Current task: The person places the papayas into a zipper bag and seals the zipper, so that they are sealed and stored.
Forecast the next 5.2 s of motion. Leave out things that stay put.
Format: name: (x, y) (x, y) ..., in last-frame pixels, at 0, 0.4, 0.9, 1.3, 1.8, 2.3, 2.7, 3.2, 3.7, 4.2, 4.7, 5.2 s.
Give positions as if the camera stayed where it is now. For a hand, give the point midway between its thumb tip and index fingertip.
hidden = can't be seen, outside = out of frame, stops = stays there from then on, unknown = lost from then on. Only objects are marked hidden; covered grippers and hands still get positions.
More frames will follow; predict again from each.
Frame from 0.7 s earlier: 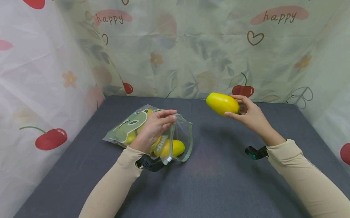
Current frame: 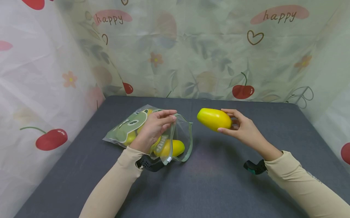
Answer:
yellow papaya: (214, 119) (208, 128) (196, 139) (191, 137) (184, 134) (179, 131) (176, 126) stops
right hand: (218, 119) (211, 127) (199, 136) (196, 135) (191, 135) (189, 138) (187, 141) (189, 146) (181, 159) (174, 157) (174, 153) (177, 154)

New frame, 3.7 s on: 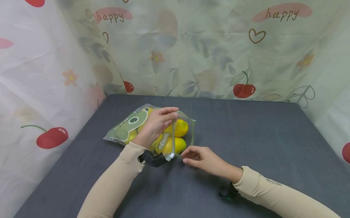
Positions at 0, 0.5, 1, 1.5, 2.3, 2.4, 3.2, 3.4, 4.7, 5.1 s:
left hand: (178, 111) (178, 110) (177, 109) (175, 115) (173, 163) (174, 164) (182, 151) (182, 151) (183, 153) (184, 157)
right hand: (182, 157) (175, 156) (175, 152) (178, 153) (184, 150) (184, 150) (184, 150) (184, 151) (186, 136) (193, 125)

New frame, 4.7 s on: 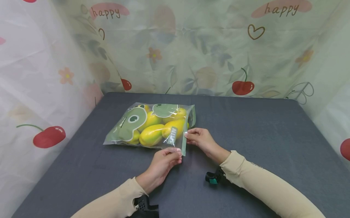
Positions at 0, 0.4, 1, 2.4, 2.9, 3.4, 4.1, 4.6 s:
clear zipper bag with green cartoon print: (153, 126) (155, 127) (159, 128) (162, 129) (162, 130) (176, 130) (192, 131) (194, 131)
left hand: (181, 151) (183, 155) (186, 158) (172, 145) (147, 115) (143, 116) (145, 119) (147, 121)
right hand: (185, 134) (192, 123) (200, 111) (199, 116) (200, 122) (211, 120) (226, 121) (228, 121)

